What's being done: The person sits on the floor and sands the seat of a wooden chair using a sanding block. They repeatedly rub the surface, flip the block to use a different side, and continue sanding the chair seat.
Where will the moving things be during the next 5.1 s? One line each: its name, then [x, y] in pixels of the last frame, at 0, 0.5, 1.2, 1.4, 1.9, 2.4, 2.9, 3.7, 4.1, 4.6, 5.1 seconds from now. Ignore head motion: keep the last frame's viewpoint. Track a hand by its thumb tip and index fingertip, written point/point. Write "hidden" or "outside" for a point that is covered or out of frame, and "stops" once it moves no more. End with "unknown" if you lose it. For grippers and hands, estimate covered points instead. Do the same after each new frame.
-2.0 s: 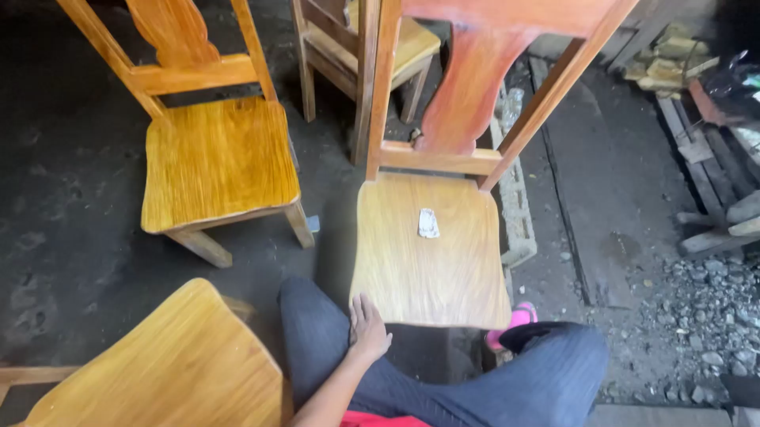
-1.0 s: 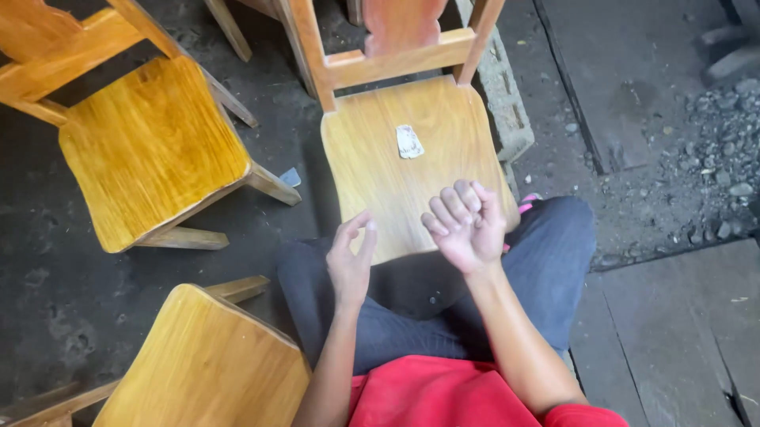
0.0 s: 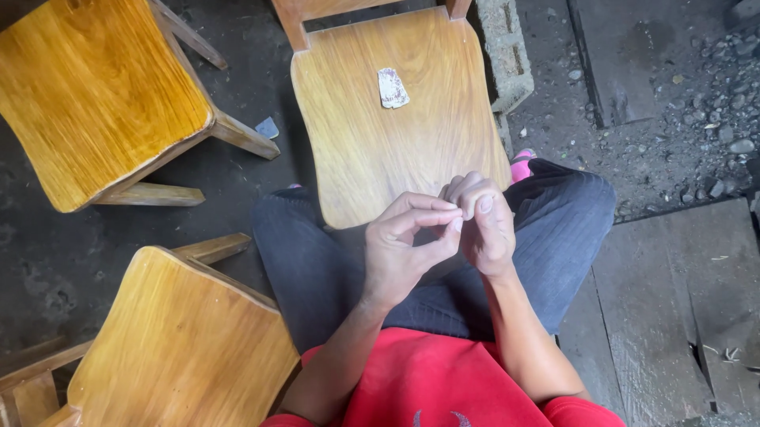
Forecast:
worn white sandpaper piece: [392, 88] [392, 88] [392, 88] [392, 88] [392, 88] [392, 88] [389, 87] [365, 68] [341, 68] [345, 163] [341, 176]
left hand: [461, 226]/[458, 210] [467, 224]/[462, 206] [469, 222]/[462, 205] [463, 218]/[458, 205] [455, 210]/[456, 208] [434, 208]/[425, 201] [304, 174]/[306, 172] [304, 178]/[308, 173] [305, 177]/[309, 172] [297, 181]/[306, 176] [299, 185]/[307, 180]
right hand: [484, 198]/[461, 221] [490, 191]/[470, 217] [489, 191]/[467, 214] [489, 191]/[466, 213] [489, 194]/[467, 209] [476, 187]/[463, 199] [391, 122]/[384, 85] [370, 95]/[352, 66] [336, 90]/[328, 69] [346, 171]/[326, 152] [339, 184]/[325, 163]

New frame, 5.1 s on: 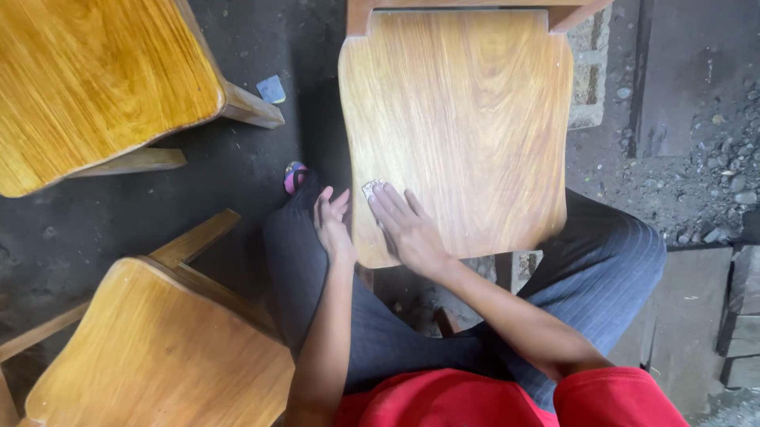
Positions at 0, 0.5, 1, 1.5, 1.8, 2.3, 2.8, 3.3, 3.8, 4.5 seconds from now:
worn white sandpaper piece: [374, 193] [360, 245] [344, 239] [346, 238] [345, 239] [343, 240] [405, 268] [418, 273] [407, 283] [418, 276]
left hand: [323, 197]/[331, 188] [323, 194]/[330, 183] [298, 208]/[306, 192] [292, 206]/[304, 188] [294, 207]/[306, 191] [293, 202]/[304, 190] [300, 203]/[311, 190] [293, 209]/[305, 197] [314, 204]/[324, 192] [326, 204]/[341, 191]
right hand: [379, 216]/[366, 188] [371, 265]/[352, 239] [351, 256]/[338, 231] [361, 239]/[339, 229] [343, 93]/[332, 79] [368, 239]/[351, 232] [421, 279]/[397, 272] [433, 275]/[409, 268] [424, 286]/[398, 278] [434, 280]/[407, 271]

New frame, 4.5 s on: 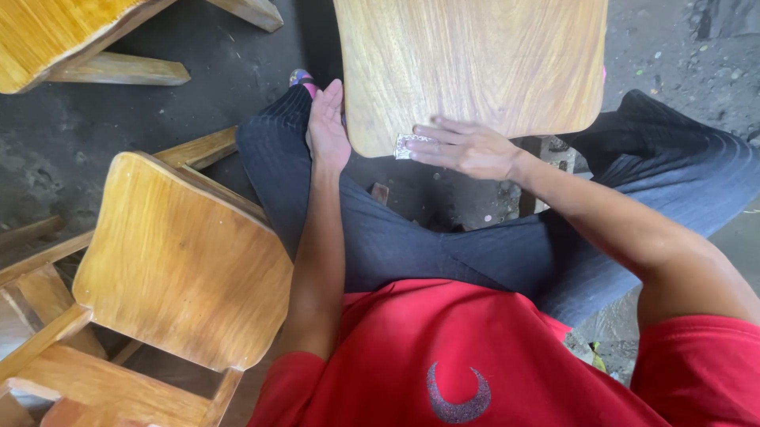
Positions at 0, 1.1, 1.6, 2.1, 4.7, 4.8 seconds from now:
worn white sandpaper piece: [410, 146] [339, 53] [388, 68] [485, 162] hidden outside
left hand: [319, 92]/[337, 81] [299, 100]/[314, 84] [340, 79]/[334, 68] [345, 79]/[338, 62] unknown
right hand: [434, 163]/[404, 154] [371, 80]/[339, 56] [401, 98]/[390, 71] [489, 176]/[477, 172] [405, 233]/[411, 222] [421, 209]/[422, 204]

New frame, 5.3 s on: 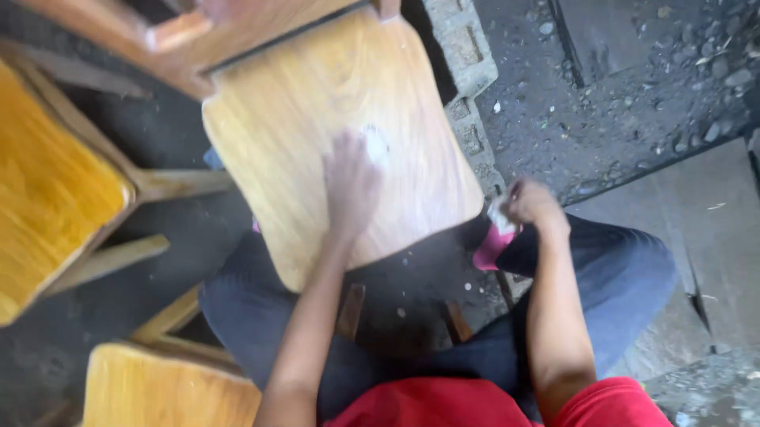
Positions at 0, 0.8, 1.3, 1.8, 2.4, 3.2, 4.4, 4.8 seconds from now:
worn white sandpaper piece: [375, 146] [372, 181] [342, 184] [351, 203] [365, 212] [381, 138] hidden hidden
worn white sandpaper piece: [501, 215] [378, 105] [398, 105] [350, 209] [366, 205] hidden hidden hidden
left hand: [380, 171]/[363, 139] [365, 188]/[361, 175] [337, 194]/[327, 173] [332, 213]/[336, 191] [358, 218]/[361, 203] [298, 207]/[272, 195] [282, 207]/[277, 199] [281, 207]/[278, 199]
right hand: [504, 210]/[503, 204] [407, 136]/[385, 96] [421, 107]/[414, 89] [389, 206]/[359, 206] [393, 206]/[380, 188] [369, 138]/[356, 128] [243, 48]/[209, 41] [261, 48]/[242, 46]

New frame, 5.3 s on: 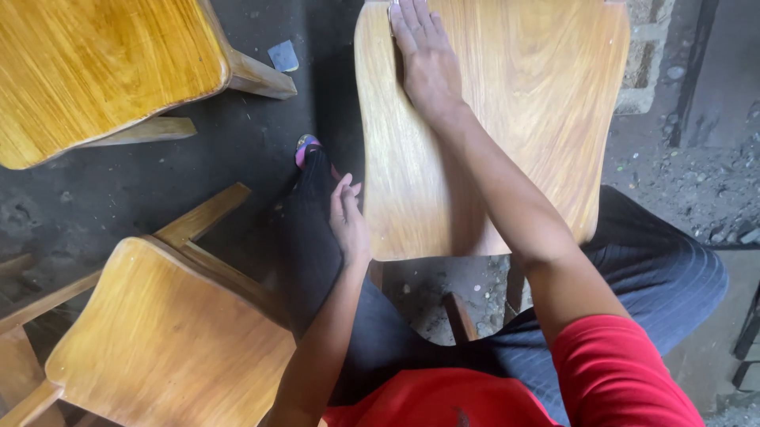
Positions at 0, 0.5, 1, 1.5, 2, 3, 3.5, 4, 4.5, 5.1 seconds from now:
worn white sandpaper piece: [394, 17] [387, 28] [380, 39] [371, 113] [353, 65] [358, 117] [361, 142] [360, 127] [393, 97] [396, 148]
left hand: [346, 194]/[350, 179] [345, 200]/[350, 184] [343, 200]/[349, 183] [344, 198]/[351, 183] [336, 197]/[345, 182] [335, 192]/[342, 179] [312, 198]/[320, 181] [298, 202]/[306, 180] [344, 189]/[352, 177] [343, 190]/[340, 173]
right hand: [412, 31]/[392, 1] [421, 34]/[411, 36] [390, 75]/[370, 39] [384, 144]/[365, 113] [353, 88]/[345, 62] [359, 90]/[350, 81] [369, 166]/[354, 148] [359, 153]/[346, 133] [410, 133]/[395, 118] [404, 173]/[399, 149]

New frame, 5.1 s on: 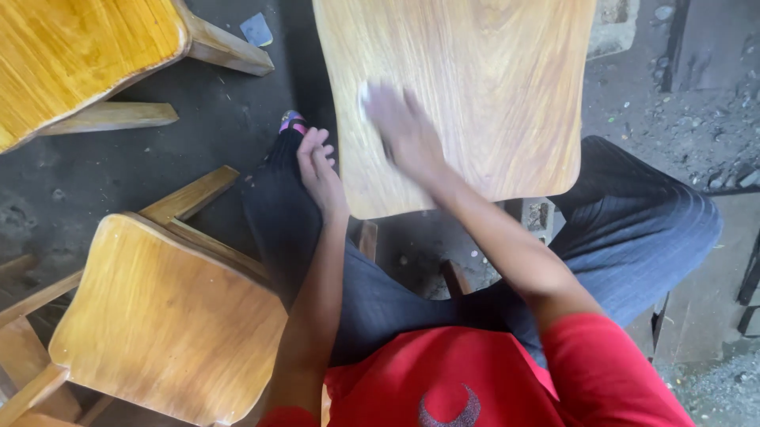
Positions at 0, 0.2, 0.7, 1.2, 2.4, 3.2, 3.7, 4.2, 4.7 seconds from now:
worn white sandpaper piece: [369, 98] [374, 48] [423, 142] [448, 143] [451, 169] [468, 130] [491, 36] hidden hidden
worn white sandpaper piece: hidden hidden hidden [400, 137] [433, 167] hidden hidden hidden hidden
left hand: [320, 147]/[316, 131] [328, 135]/[315, 114] [397, 151]/[386, 134] [385, 144]/[375, 133] [427, 179]/[419, 167] [430, 146]/[422, 136] [328, 118]/[327, 107] [329, 120]/[331, 117] [329, 118]/[332, 114]
right hand: [381, 125]/[373, 100] [392, 53]/[381, 34] [448, 130]/[429, 121] [465, 138]/[447, 125] [474, 157]/[451, 156] [475, 123]/[471, 111] [491, 30]/[494, 12] [452, 11]/[449, 24] [415, 19]/[393, 3]

